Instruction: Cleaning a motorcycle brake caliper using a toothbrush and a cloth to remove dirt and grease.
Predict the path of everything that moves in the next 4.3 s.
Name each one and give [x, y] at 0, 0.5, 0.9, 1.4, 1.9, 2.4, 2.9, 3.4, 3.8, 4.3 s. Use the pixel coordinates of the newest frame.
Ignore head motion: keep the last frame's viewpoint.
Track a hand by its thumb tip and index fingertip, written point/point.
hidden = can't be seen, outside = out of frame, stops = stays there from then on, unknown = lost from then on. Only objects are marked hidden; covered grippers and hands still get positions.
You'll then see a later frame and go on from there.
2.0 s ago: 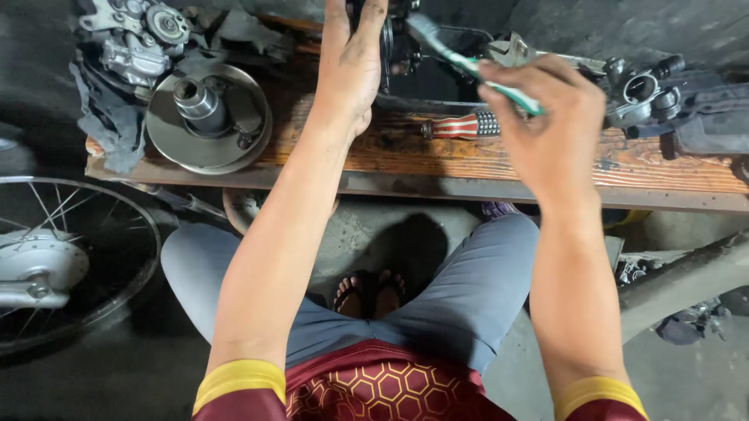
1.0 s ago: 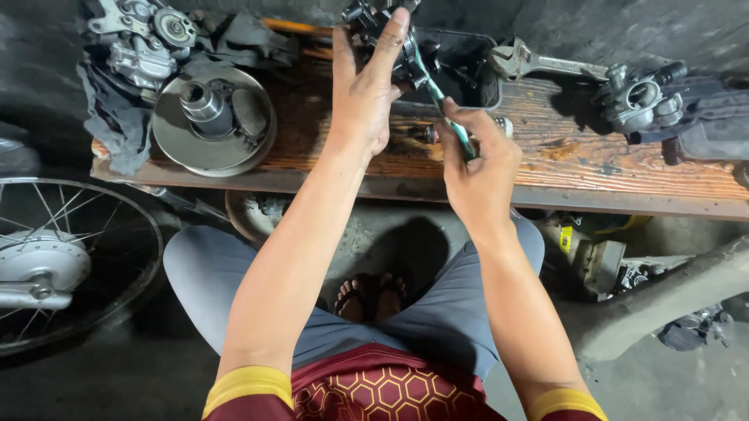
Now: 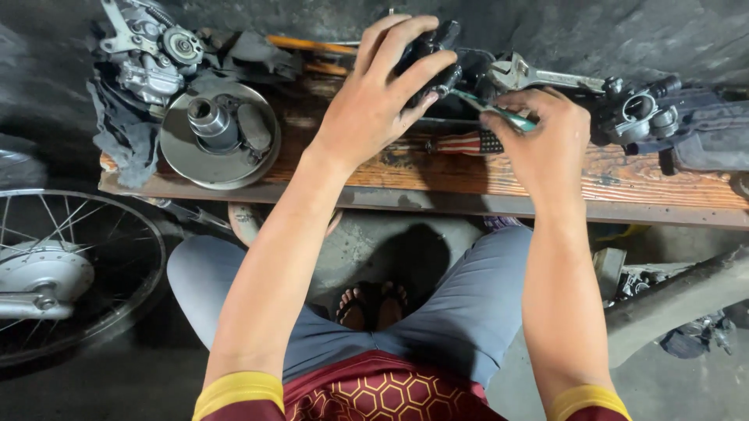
green and white toothbrush: [486, 108] [489, 110] [501, 108] [494, 108] [503, 110] [498, 114] [498, 120] [519, 116] [503, 95] [491, 98]
black brake caliper body: [424, 64] [326, 100] [341, 110] stops
curved metal caliper bracket: hidden [410, 74] [410, 74] [410, 74] [424, 80] [437, 86] [447, 80] [435, 31] [426, 46] [428, 55]
left hand: [433, 93]/[452, 57] [350, 113]/[326, 68] [359, 119]/[347, 81] [359, 113]/[324, 73] [417, 71]/[403, 40] [415, 93]/[410, 79] [427, 83]/[418, 83] [465, 77]/[439, 40] [451, 91]/[428, 52] [452, 93]/[437, 64]
right hand: [487, 121]/[500, 101] [499, 117]/[517, 104] [529, 103]/[519, 102] [522, 108]/[514, 102] [526, 111]/[521, 104] [519, 115]/[515, 116] [510, 124]/[518, 129] [544, 127]/[550, 131] [512, 122]/[517, 104] [499, 128]/[504, 102]

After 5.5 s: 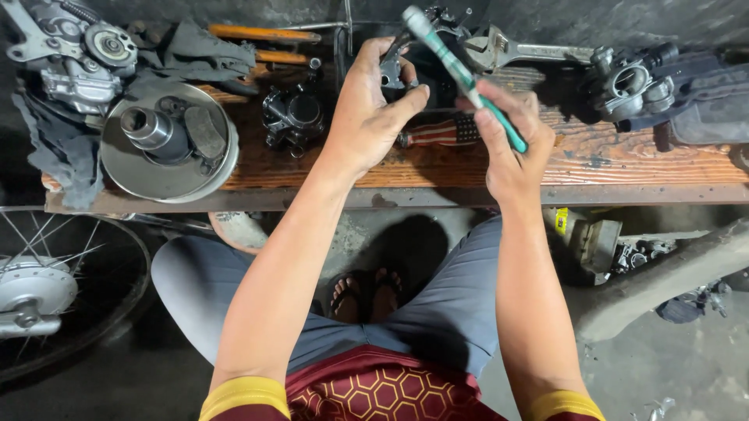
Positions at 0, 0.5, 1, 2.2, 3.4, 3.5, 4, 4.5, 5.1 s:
green and white toothbrush: [467, 81] [479, 78] [469, 106] [487, 101] [485, 90] [485, 84] [511, 78] [485, 97] [469, 86]
curved metal caliper bracket: [400, 47] [409, 43] [416, 37] [384, 41] [395, 46] [397, 43] [391, 56] [376, 64] [385, 86]
left hand: [424, 96]/[412, 46] [419, 92]/[411, 27] [441, 104]/[424, 23] [412, 69]/[393, 12] [376, 37]/[415, 23] [376, 39]/[411, 27] [386, 66]/[412, 31] [371, 80]/[388, 46] [374, 90]/[381, 58]
right hand: [476, 115]/[480, 88] [490, 113]/[495, 82] [495, 125]/[489, 107] [514, 120]/[508, 105] [505, 123]/[508, 105] [501, 127]/[508, 102] [539, 114]/[535, 95] [506, 109]/[503, 96] [480, 118]/[484, 101]

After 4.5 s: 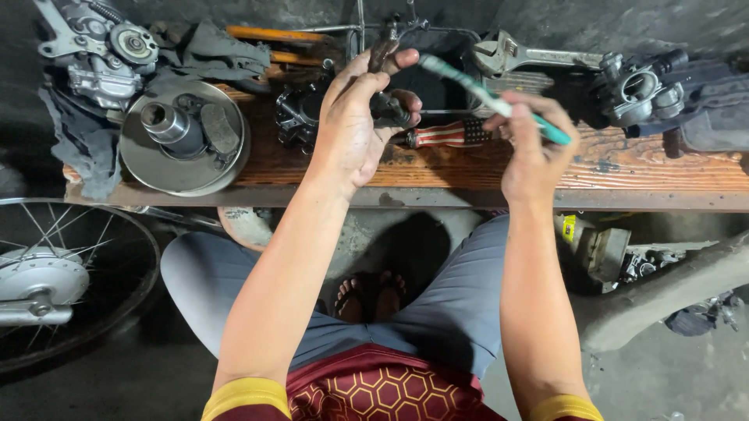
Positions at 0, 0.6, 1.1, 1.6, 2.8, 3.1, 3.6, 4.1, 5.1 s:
green and white toothbrush: [491, 98] [475, 87] [477, 96] [479, 109] [495, 114] [479, 100] [481, 79] [487, 59] [480, 80]
curved metal caliper bracket: [384, 64] [393, 86] [385, 83] [386, 72] [410, 58] [412, 49] [400, 75] [407, 67] [386, 20]
left hand: [379, 79]/[396, 46] [381, 89]/[388, 59] [379, 92]/[382, 45] [383, 86]/[379, 30] [395, 39]/[425, 18] [394, 47]/[425, 24] [391, 58]/[409, 39] [399, 56]/[416, 28] [373, 17]/outside
right hand: [512, 110]/[510, 97] [487, 118]/[491, 101] [501, 118]/[500, 106] [506, 119]/[499, 110] [543, 125]/[527, 118] [511, 122]/[503, 106] [505, 99]/[498, 79] [513, 80]/[504, 62] [497, 84]/[492, 81]

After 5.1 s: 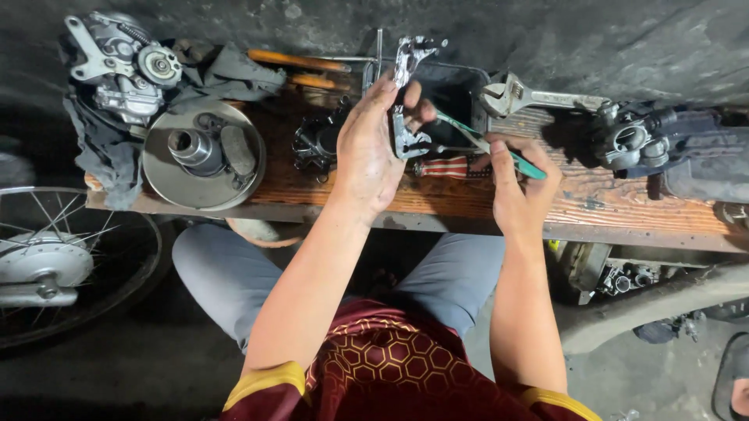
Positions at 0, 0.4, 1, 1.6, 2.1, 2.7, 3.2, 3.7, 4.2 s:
green and white toothbrush: [481, 141] [489, 144] [511, 125] [489, 154] [469, 170] [462, 179] [462, 173] [504, 184] [499, 205]
curved metal caliper bracket: [401, 94] [445, 77] [459, 99] [438, 66] [431, 74] [433, 68] [428, 65] [427, 69] [405, 84]
left hand: [390, 91]/[407, 75] [441, 117]/[435, 73] [451, 137]/[448, 94] [415, 81]/[439, 70] [406, 81]/[416, 52] [406, 78]/[412, 45] [401, 79]/[405, 43] [432, 108]/[433, 65] [429, 102]/[423, 71]
right hand: [496, 147]/[491, 143] [506, 149]/[500, 143] [529, 160]/[528, 145] [514, 182]/[511, 170] [485, 196]/[487, 186] [476, 209]/[480, 199] [469, 205]/[480, 196] [521, 219]/[527, 210] [533, 241]/[533, 228]

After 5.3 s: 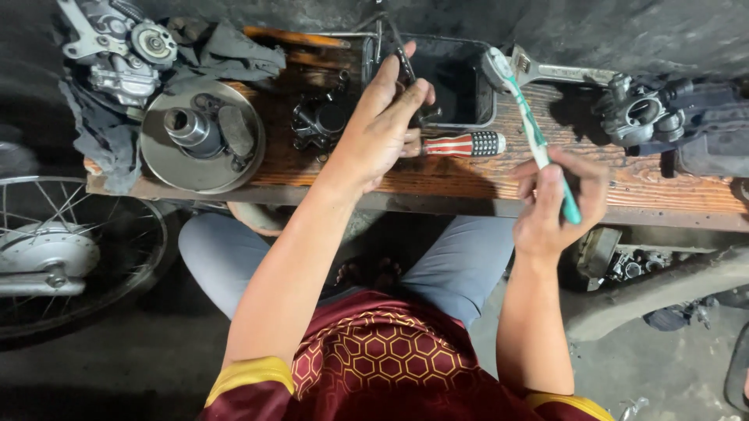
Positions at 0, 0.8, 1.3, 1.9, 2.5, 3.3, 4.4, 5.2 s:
green and white toothbrush: [534, 134] [485, 102] stops
curved metal caliper bracket: [404, 61] [241, 50] [251, 73] [240, 88] [247, 110] [269, 114] stops
small metal pin bolt: hidden hidden hidden hidden hidden hidden [315, 47] [432, 64]
left hand: [423, 88]/[417, 42] [274, 54]/[279, 57] [256, 100]/[248, 85] [251, 100]/[247, 83] [256, 116]/[255, 96] [283, 40]/[280, 42] [297, 34]/[285, 26] [429, 87]/[418, 75]
right hand: [550, 168]/[558, 159] [510, 123]/[518, 104] [511, 122]/[517, 109] [512, 121]/[516, 108] [506, 121]/[511, 108] [512, 119]/[515, 106] [517, 117]/[516, 105] [510, 123]/[508, 109]

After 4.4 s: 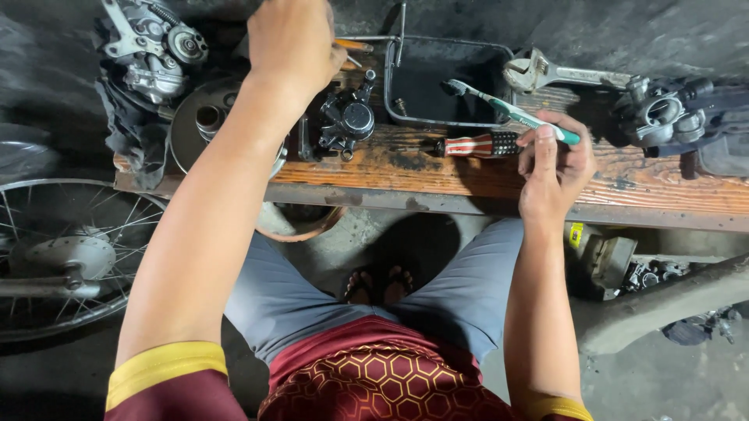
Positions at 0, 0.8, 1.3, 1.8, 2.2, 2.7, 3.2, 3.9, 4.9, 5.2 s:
green and white toothbrush: [515, 112] [512, 114] [547, 110] [529, 111] [537, 105] [540, 110] [547, 102] [534, 100] [532, 105] [544, 105]
small metal pin bolt: [350, 60] [469, 74] [464, 87] [466, 85] [470, 76] [452, 88] [458, 73] [472, 76] [463, 72] [462, 70]
left hand: [333, 47]/[323, 39] [464, 96]/[455, 84] [468, 111]/[443, 114] [451, 91]/[445, 100] [447, 78]/[448, 93] [440, 72]/[446, 61] [458, 85]/[446, 44] [469, 94]/[459, 49] [461, 86]/[468, 47] [463, 83]/[473, 54]
right hand: [547, 126]/[545, 115] [539, 132]/[537, 118] [602, 145]/[591, 131] [577, 144]/[572, 130] [578, 142]/[574, 126] [580, 131]/[577, 123] [592, 134]/[589, 121] [573, 138]/[574, 122] [581, 140]/[578, 126] [591, 136]/[586, 126]

